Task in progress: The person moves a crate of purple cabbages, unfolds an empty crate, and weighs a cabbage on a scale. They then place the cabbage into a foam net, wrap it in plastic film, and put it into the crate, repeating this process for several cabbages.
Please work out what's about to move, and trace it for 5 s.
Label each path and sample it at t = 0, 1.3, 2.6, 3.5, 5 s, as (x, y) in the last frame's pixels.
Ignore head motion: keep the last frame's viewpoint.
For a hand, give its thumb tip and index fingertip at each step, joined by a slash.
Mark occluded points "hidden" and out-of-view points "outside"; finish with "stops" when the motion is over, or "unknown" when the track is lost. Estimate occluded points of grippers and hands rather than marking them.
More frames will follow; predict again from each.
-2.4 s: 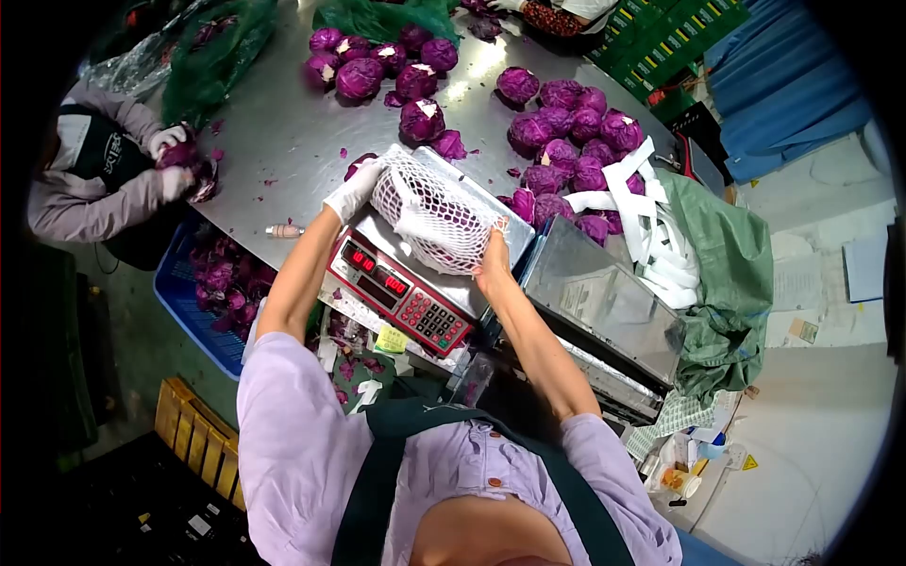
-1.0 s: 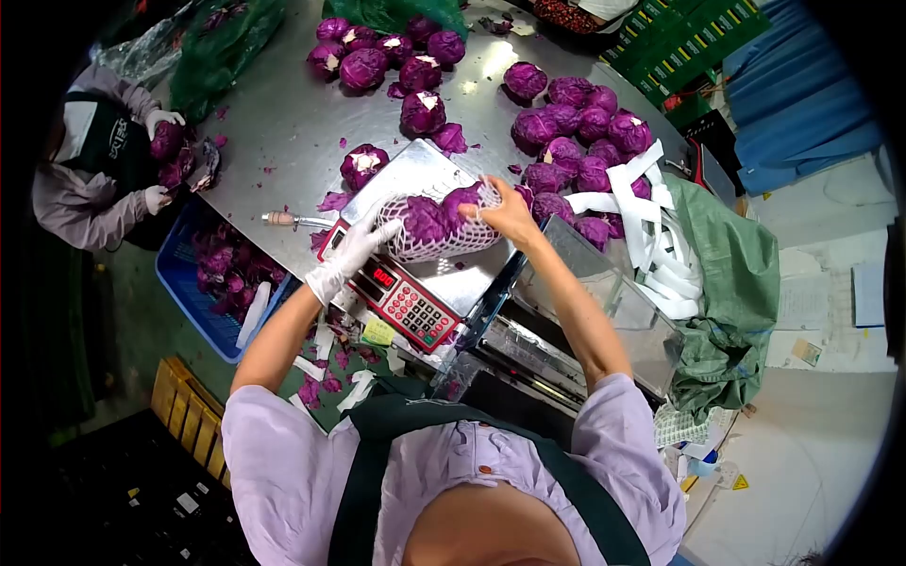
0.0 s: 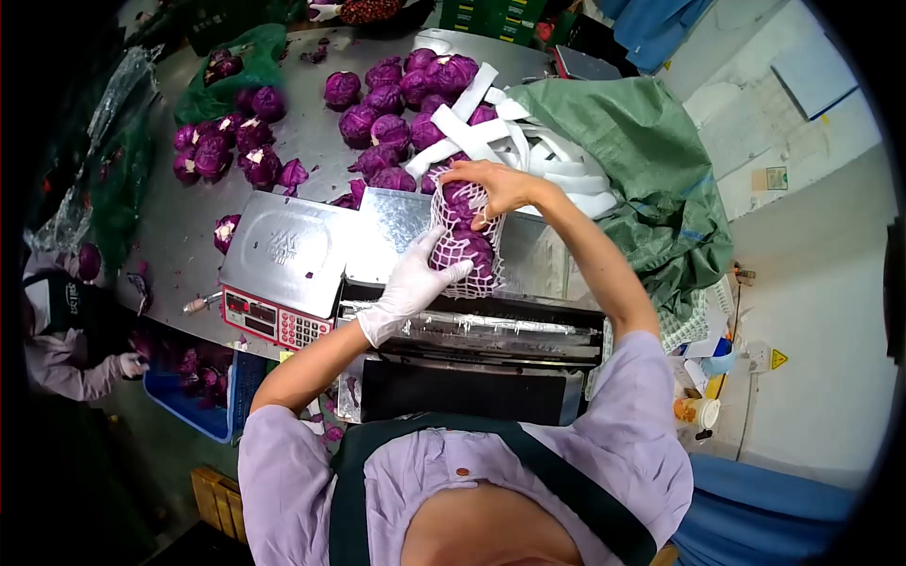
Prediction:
pair of purple cabbages in foam net: (466, 235) (477, 239) (470, 244) (477, 222) (459, 429)
clear plastic film: (474, 325) (467, 324) (469, 260) (475, 240) (470, 425)
left hand: (466, 268)/(437, 228) (389, 324)/(395, 317) (439, 305)/(454, 216) (478, 148)/(461, 182) (452, 382)/(459, 410)
right hand: (480, 228)/(444, 179) (537, 346)/(534, 340) (473, 299)/(512, 243) (512, 172)/(506, 193) (498, 379)/(467, 421)

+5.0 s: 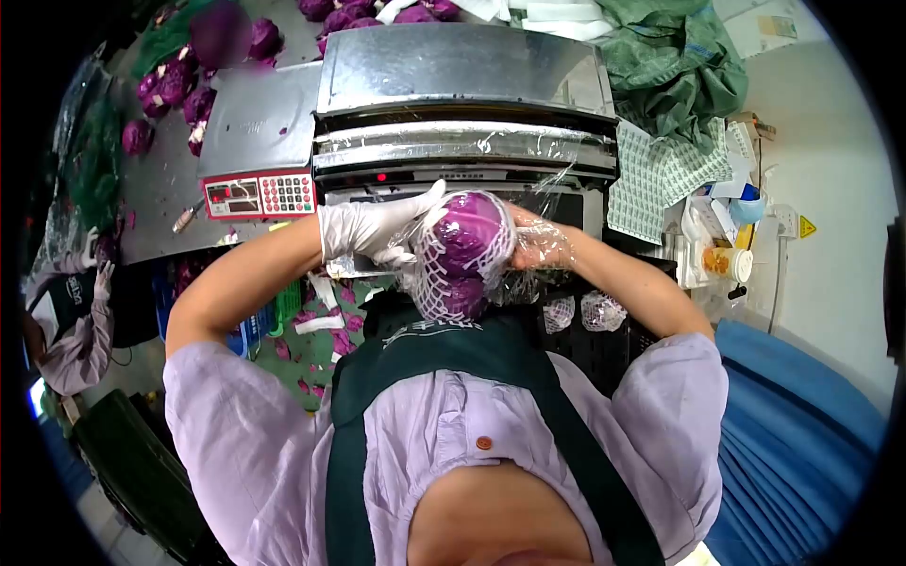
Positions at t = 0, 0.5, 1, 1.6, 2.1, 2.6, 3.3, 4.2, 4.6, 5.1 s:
pair of purple cabbages in foam net: (463, 255) (470, 237) (492, 245) (530, 291) (549, 377) (560, 357) (625, 362) (622, 332) (614, 331) (627, 334)
clear plastic film: (474, 243) (476, 238) (499, 245) (541, 298) (583, 386) (572, 364) (626, 363) (624, 332) (615, 331) (627, 334)
left hand: (442, 184)/(460, 231) (405, 210)/(386, 237) (420, 203)/(400, 214) (490, 248)/(512, 233) (525, 297)/(542, 283) (559, 329)/(573, 302) (615, 330)/(622, 310) (610, 305)/(627, 287) (608, 319)/(616, 305) (337, 150)/(343, 135)
right hand: (500, 189)/(471, 244) (556, 241)/(551, 259) (577, 232)/(579, 247) (544, 258)/(561, 244) (607, 199)/(614, 215) (522, 287)/(522, 275) (631, 362)/(636, 364) (619, 330)/(628, 339) (624, 340)/(624, 340) (527, 211)/(530, 201)

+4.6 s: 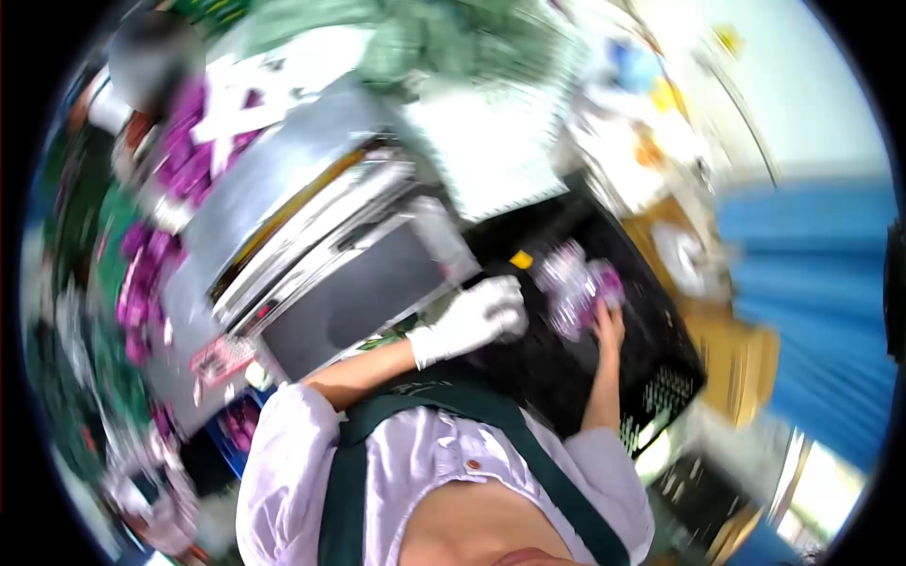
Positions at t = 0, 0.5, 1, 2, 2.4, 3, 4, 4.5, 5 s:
pair of purple cabbages in foam net: (585, 297) (458, 353) hidden hidden hidden hidden hidden hidden hidden
purple cabbage: (156, 314) (156, 314) (161, 310) (177, 308) stops
white foam net sleeve: (231, 121) (231, 121) (231, 121) (231, 121) (222, 127) (194, 103) (182, 286) (175, 299) (224, 329)
clear plastic film: (585, 297) (458, 353) hidden hidden hidden hidden hidden hidden hidden
left hand: (507, 316)/(513, 295) (203, 327)/(205, 313) (152, 306)/(151, 325) (187, 305)/(175, 283) (141, 338)/(132, 332) (158, 344)/(158, 350) (142, 342)/(152, 340) (152, 346)/(157, 351) (186, 344)/(187, 326)
right hand: (601, 301)/(609, 297) (334, 283)/(332, 272) (314, 323)/(311, 317) (175, 156)/(172, 146) (197, 128)/(186, 123) (143, 94)/(143, 101) (172, 326)/(152, 299) (114, 263)/(127, 267) (168, 323)/(178, 321)

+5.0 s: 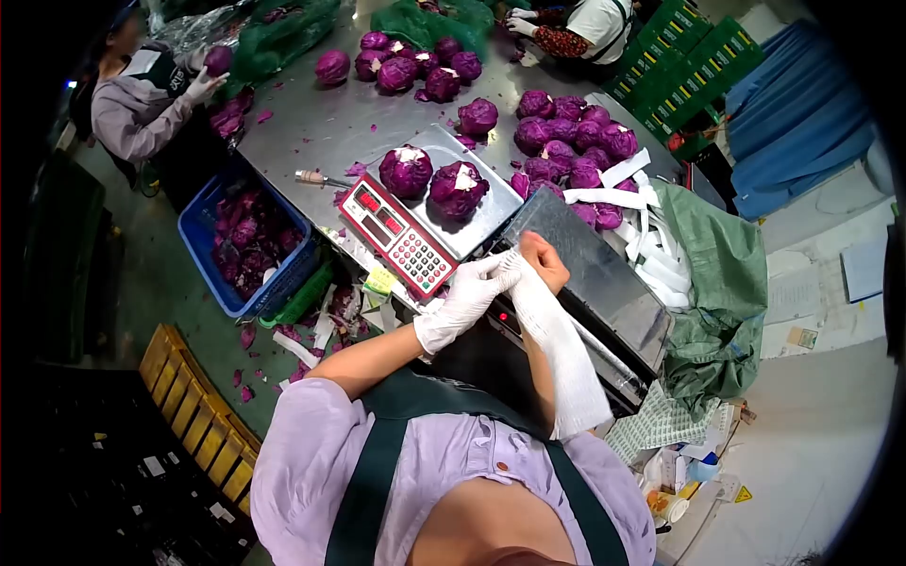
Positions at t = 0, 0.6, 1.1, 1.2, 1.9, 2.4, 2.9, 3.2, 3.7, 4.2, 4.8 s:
purple cabbage: (459, 191) (459, 191) (459, 191) (459, 191) (459, 191) (459, 191) (473, 204) (477, 196) (504, 172) (617, 238) (629, 254)
purple cabbage: (405, 173) (405, 173) (405, 173) (405, 173) (405, 173) (405, 173) (424, 186) (428, 174) (450, 160) (605, 272) (617, 298)
white foam net sleeve: (555, 340) (504, 273) (445, 225) (446, 209) (438, 178) (447, 187) (449, 194) (452, 182) (478, 166) (611, 254) (624, 275)
left hand: (516, 276)/(518, 260) (447, 266)/(452, 266) (383, 198)/(392, 198) (383, 187)/(387, 194) (388, 152)/(398, 160) (406, 146)/(418, 153) (424, 165)/(440, 167) (408, 161)/(431, 138) (449, 190)/(450, 134) (611, 293)/(593, 250) (590, 299)/(606, 260)
right hand: (525, 236)/(520, 244) (546, 255)/(541, 257) (503, 226)/(505, 225) (508, 209)/(513, 215) (498, 169)/(476, 176) (508, 158)/(486, 162) (473, 149)/(474, 164) (497, 173)/(507, 174) (501, 193)/(527, 154) (634, 229)/(623, 217) (662, 288)/(664, 271)

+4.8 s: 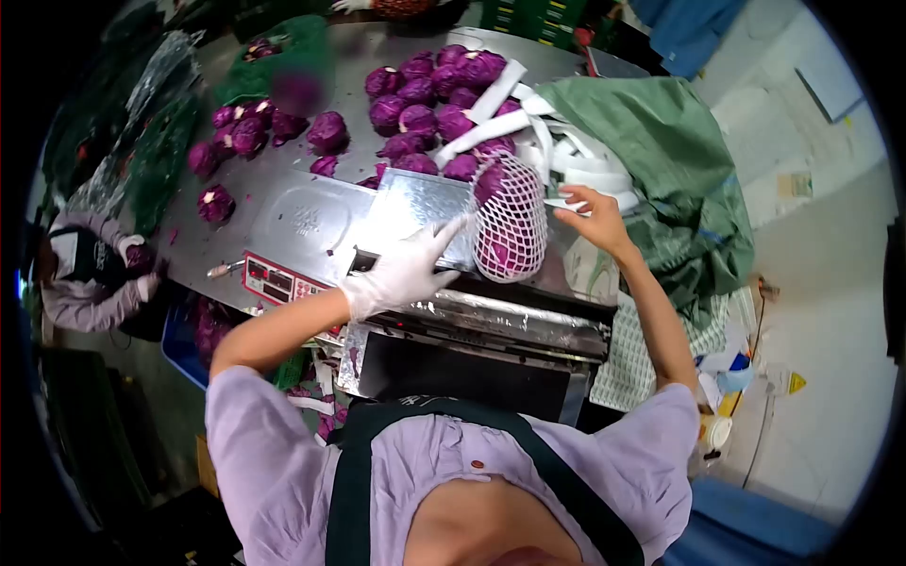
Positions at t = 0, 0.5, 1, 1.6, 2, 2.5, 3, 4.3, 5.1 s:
purple cabbage: (507, 188) (507, 188) (507, 188) (500, 194) (514, 233) (509, 184) (504, 210) (483, 398) (525, 440)
purple cabbage: (508, 249) (508, 249) (508, 249) (511, 252) (482, 255) (484, 242) (491, 278) (475, 437) (472, 470)
white foam net sleeve: (508, 218) (508, 218) (508, 218) (506, 223) (499, 244) (498, 212) (499, 243) (480, 414) (500, 453)
clear plastic film: hidden (480, 318) (520, 166) (506, 232) (499, 247) (497, 225) (496, 252) (471, 410) (500, 453)
left hand: (453, 275)/(454, 223) (402, 306)/(403, 305) (424, 85)/(438, 85) (499, 288)/(491, 222) (489, 258)/(459, 247) (506, 157)/(465, 160) (478, 324)/(467, 217) (407, 355)/(397, 379) (523, 388)/(538, 418)
right hand: (562, 211)/(559, 188) (559, 345)/(554, 338) (627, 130)/(621, 128) (517, 293)/(532, 217) (524, 243)/(533, 208) (537, 175)/(550, 178) (492, 321)/(547, 236) (558, 427)/(561, 449) (550, 451)/(556, 456)

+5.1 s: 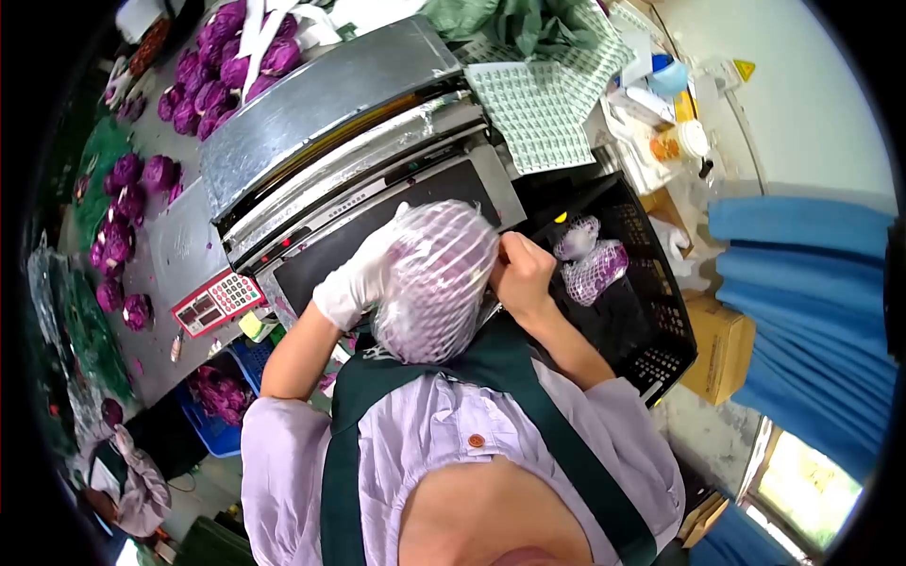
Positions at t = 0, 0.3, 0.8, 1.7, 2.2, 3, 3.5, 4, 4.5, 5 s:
purple cabbage: (444, 249) (414, 315) (440, 304) (635, 295) (629, 291) hidden hidden hidden hidden hidden
purple cabbage: (423, 320) (427, 350) (470, 355) (611, 316) (605, 313) hidden hidden hidden hidden hidden
white foam net sleeve: (435, 282) (414, 321) (447, 317) (624, 304) (617, 302) hidden hidden hidden hidden hidden
purple cabbage: (160, 174) (160, 174) (160, 174) (160, 174) (160, 174) (160, 174) (160, 174) (160, 174) (157, 198) (150, 246)
clear plastic film: (435, 282) (418, 317) (447, 317) (624, 304) (617, 302) hidden hidden hidden hidden hidden
left hand: (404, 200)/(447, 218) (391, 225)/(434, 239) (412, 266)/(435, 263) (579, 282)/(579, 289) (462, 233)/(468, 236) (153, 178)/(137, 177) (202, 118)/(206, 75) (199, 118)/(207, 83) (145, 185)/(138, 196) (135, 232)/(144, 217)
right hand: (489, 243)/(499, 244) (423, 226)/(424, 243) (432, 269)/(431, 270) (626, 308)/(643, 312) (617, 296)/(622, 305) (334, 276)/(336, 269) (336, 260)/(339, 252) (337, 264)/(339, 256) (340, 269)/(342, 261) (265, 155)/(269, 150)

